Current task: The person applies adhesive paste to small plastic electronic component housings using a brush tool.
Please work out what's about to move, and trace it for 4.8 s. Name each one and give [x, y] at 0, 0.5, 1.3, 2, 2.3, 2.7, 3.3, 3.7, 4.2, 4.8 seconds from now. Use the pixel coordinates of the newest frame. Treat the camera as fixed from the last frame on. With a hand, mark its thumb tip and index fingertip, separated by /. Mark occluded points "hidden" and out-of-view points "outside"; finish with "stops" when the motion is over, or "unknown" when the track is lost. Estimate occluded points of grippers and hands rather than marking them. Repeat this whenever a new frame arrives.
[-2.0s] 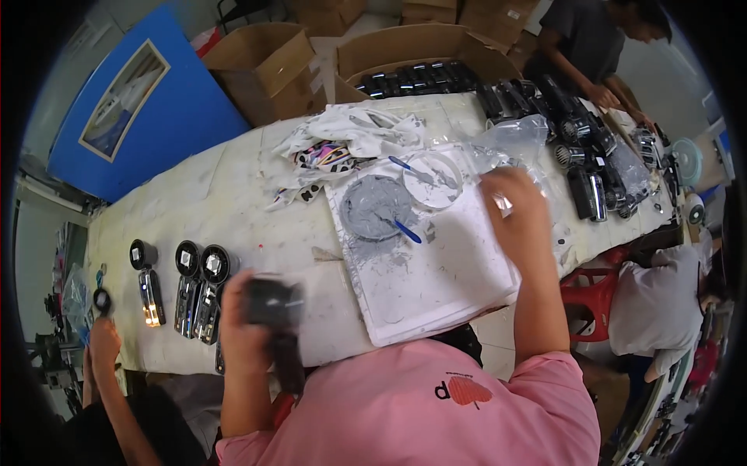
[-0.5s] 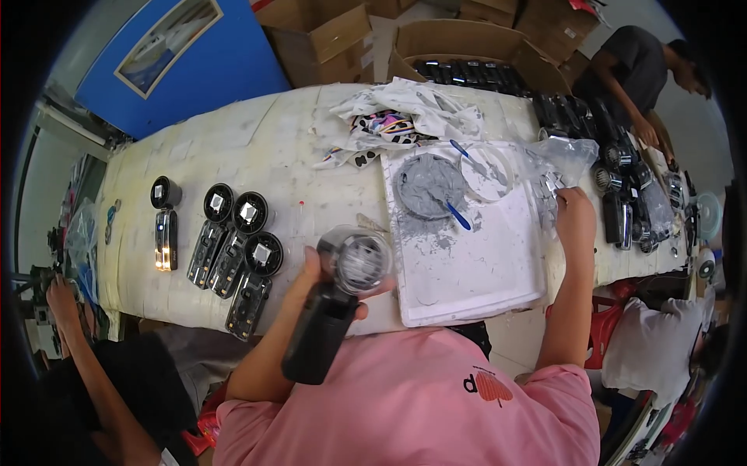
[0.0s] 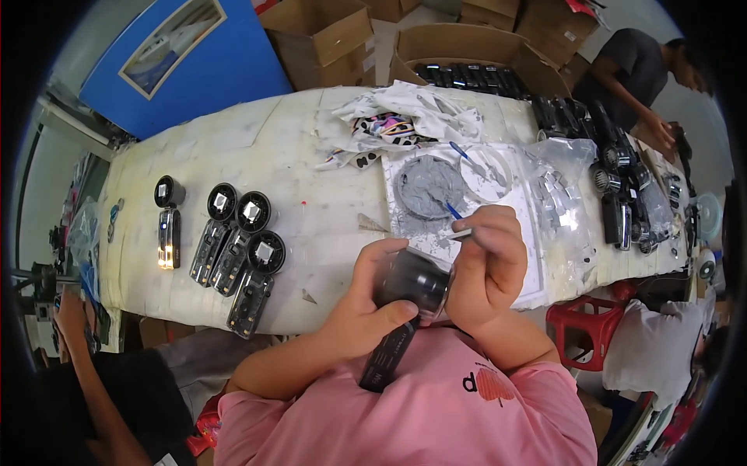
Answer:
black handheld fan housing: [400, 309] [399, 316] [352, 278] [352, 278] [352, 278] [352, 278] [337, 285] [339, 285] [343, 283] [290, 296]
blue-handled paste applicator: [448, 207] [448, 207] [448, 207] [455, 205] [461, 215] [397, 277] [455, 226] [448, 216] [405, 276] [434, 247]
small square metal plate: [462, 234] [510, 298] [352, 282] [358, 274] [352, 279] [361, 276] [366, 274] [370, 273] [375, 271] [304, 276]
left hand: [415, 308]/[402, 240] [417, 336]/[393, 269] [356, 295]/[349, 292] [359, 285]/[352, 275] [349, 295]/[350, 278] [356, 292]/[340, 277] [372, 287]/[373, 272] [378, 301]/[379, 279] [362, 307]/[347, 262] [305, 313]/[262, 284]
right hand: [464, 234]/[472, 230] [494, 292]/[518, 301] [381, 275]/[373, 268] [474, 225]/[470, 212] [484, 223]/[476, 214] [424, 287]/[415, 275] [470, 244]/[465, 228] [468, 224]/[463, 214] [436, 289]/[423, 277] [460, 262]/[452, 253]

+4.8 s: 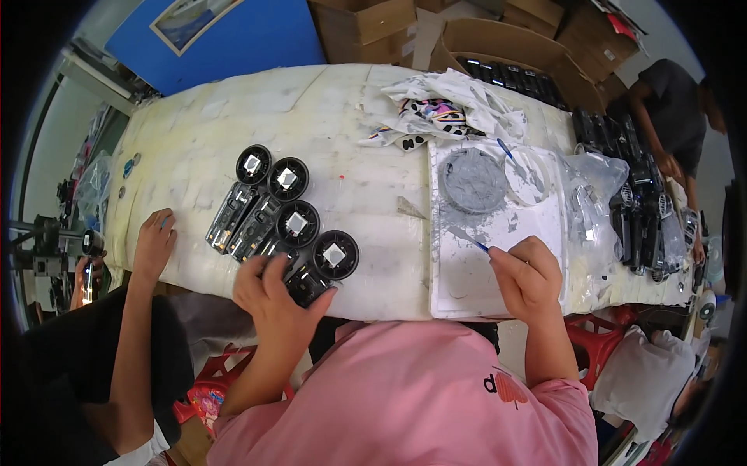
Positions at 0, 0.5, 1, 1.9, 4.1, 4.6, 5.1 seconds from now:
black handheld fan housing: [317, 274] [321, 251] [218, 187] [218, 200] stops
black handheld fan housing: [238, 200] [232, 197] [164, 185] [158, 192] stops
black handheld fan housing: [267, 211] [264, 196] [181, 179] [175, 192] stops
black handheld fan housing: [286, 239] [295, 219] [198, 181] [193, 194] stops
black handheld fan housing: hidden hidden hidden [466, 252] [344, 284] stops
blue-handled paste applicator: [474, 241] [496, 203] [499, 209] stops
small square metal plate: [334, 254] [341, 237] [220, 168] [219, 162] stops
left hand: [326, 292]/[286, 257] [327, 269]/[268, 209] [226, 200]/[178, 185] [470, 288]/[412, 174] [220, 421]/[121, 379] [203, 351]/[121, 315] [367, 336]/[362, 251]
right hand: [496, 261]/[493, 251] [505, 229]/[504, 212] [567, 207]/[571, 195] [459, 306]/[475, 238] unknown

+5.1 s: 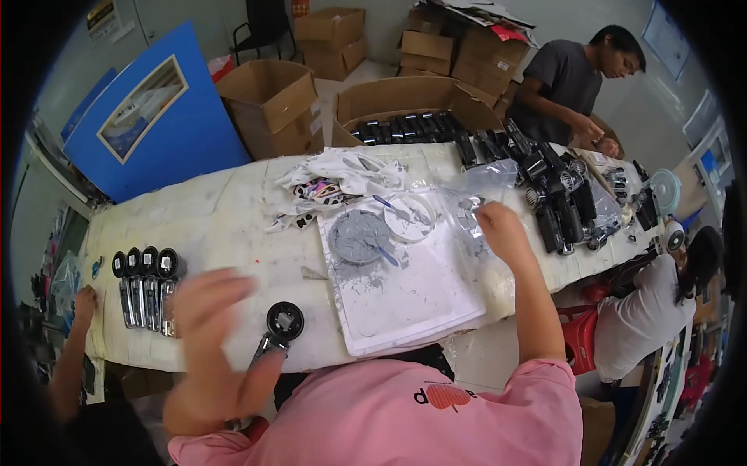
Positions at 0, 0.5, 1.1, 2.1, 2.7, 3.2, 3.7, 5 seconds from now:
black handheld fan housing: [274, 340] [282, 338] [283, 337] [284, 332] [280, 334] [289, 320] stops
blue-handled paste applicator: [382, 252] [382, 252] [382, 252] [382, 252] [382, 252] [388, 254] [384, 253] [361, 287]
small square metal plate: hidden [477, 204] [288, 328] [289, 326] [287, 327] [293, 316] [297, 312] [311, 298]
left hand: [250, 361]/[224, 306] [301, 344]/[286, 318] [292, 342]/[290, 334] [289, 337]/[286, 320] [288, 340]/[283, 322] [292, 329]/[290, 312] [295, 326]/[294, 311] [314, 316]/[318, 304]
right hand: [476, 221]/[473, 213] [480, 219]/[479, 214] [305, 321]/[299, 313] [319, 318]/[303, 314] [318, 325]/[307, 321] [398, 267]/[396, 252] [400, 263]/[397, 257] [381, 302]/[377, 289]

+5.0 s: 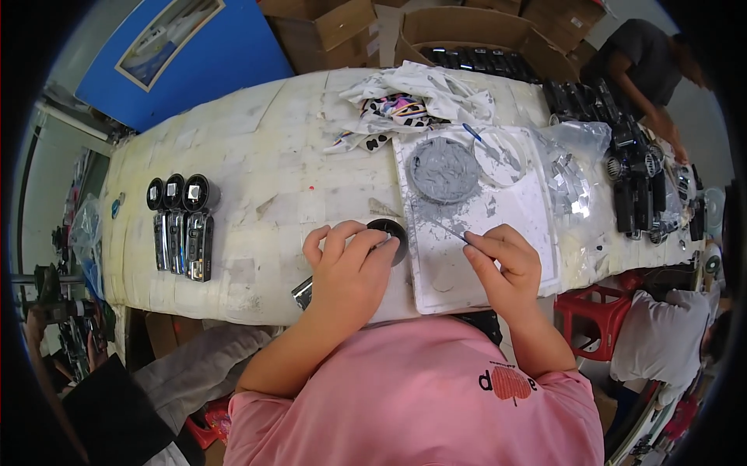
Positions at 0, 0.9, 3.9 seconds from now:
black handheld fan housing: [350, 266] [350, 265] [254, 249]
blue-handled paste applicator: [455, 234] [440, 238] [474, 192]
small square metal plate: [385, 238] [383, 238] [272, 221]
left hand: [382, 258]/[392, 245] [384, 265]/[389, 244] [273, 324]/[294, 230]
right hand: [467, 253]/[467, 238] [455, 255]/[451, 239] [552, 105]/[564, 90]

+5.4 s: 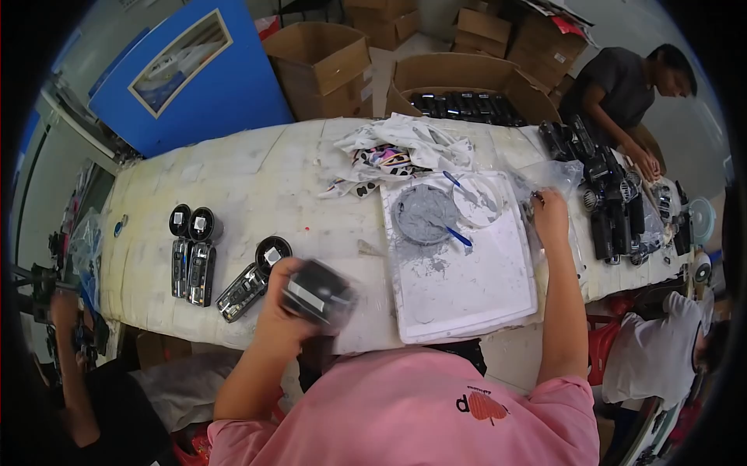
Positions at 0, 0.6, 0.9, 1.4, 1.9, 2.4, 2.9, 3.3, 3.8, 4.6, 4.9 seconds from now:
black handheld fan housing: [315, 305] [338, 319] [379, 341] [340, 304] stops
blue-handled paste applicator: [453, 233] [453, 233] [453, 233] [453, 233] [453, 233] [453, 233] [452, 228] [450, 247] [372, 304] [434, 268] [398, 291]
small square metal plate: [537, 197] [482, 284] [421, 269] [400, 264] [346, 300] [344, 297] [350, 294] [347, 297] [352, 294] [360, 289] [362, 287]
left hand: [311, 306]/[327, 276] [350, 327]/[328, 270] [396, 352]/[372, 296] [369, 320]/[356, 290] [348, 312]/[342, 308] [350, 312]/[360, 294] [354, 305]/[350, 294] [345, 312]/[347, 298] [349, 309]/[327, 302] [364, 313]/[368, 290] [355, 321]/[344, 295]
right hand: [533, 199]/[534, 196] [469, 288]/[479, 278] [424, 273]/[416, 262] [402, 278]/[392, 264] [373, 298]/[361, 292] [439, 275]/[436, 246] [471, 241]/[467, 231] [473, 257]/[469, 252] [403, 323]/[393, 312] [454, 281]/[451, 271] [427, 303]/[420, 293]

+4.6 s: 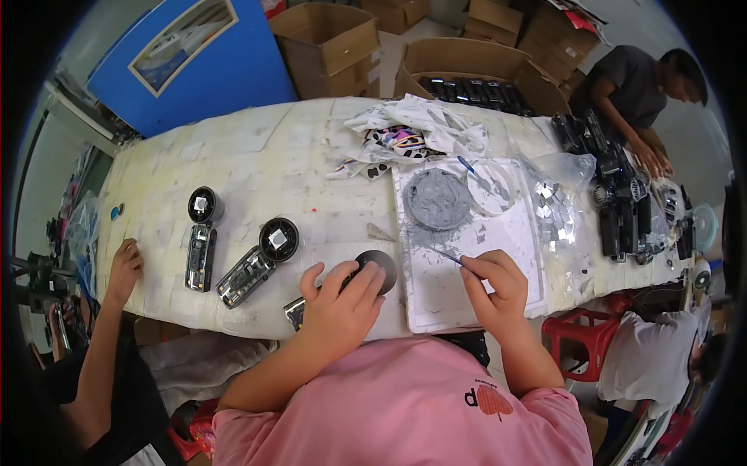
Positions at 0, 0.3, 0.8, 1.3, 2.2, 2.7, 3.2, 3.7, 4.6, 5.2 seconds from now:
black handheld fan housing: [256, 264] [256, 264] [256, 264] [251, 245] [207, 253] stops
black handheld fan housing: [344, 288] [349, 288] [343, 288] [274, 254] [235, 245] stops
black handheld fan housing: hidden hidden hidden hidden [423, 249] [339, 271] stops
blue-handled paste applicator: [448, 256] [411, 279] [446, 248] [456, 226] stops
small square metal plate: [278, 239] [278, 239] [278, 239] [257, 229] [207, 216] stops
small square metal plate: [368, 275] [371, 273] [371, 273] [286, 238] [239, 207] stops
left hand: [372, 300]/[377, 277] [362, 308]/[353, 282] [349, 308]/[335, 288] [275, 275]/[233, 232] [420, 267]/[377, 195] [342, 290]/[349, 253] [346, 285]/[345, 266] [347, 288]/[342, 268] [346, 286]/[342, 266] [339, 290]/[342, 272]
right hand: [467, 271]/[465, 260] [438, 293]/[433, 282] [466, 265]/[460, 257] [525, 218]/[531, 210] [428, 299]/[436, 235] [545, 206]/[545, 200] [543, 200]/[544, 196] [407, 262]/[400, 254] [464, 239]/[467, 220] [478, 238]/[474, 232]

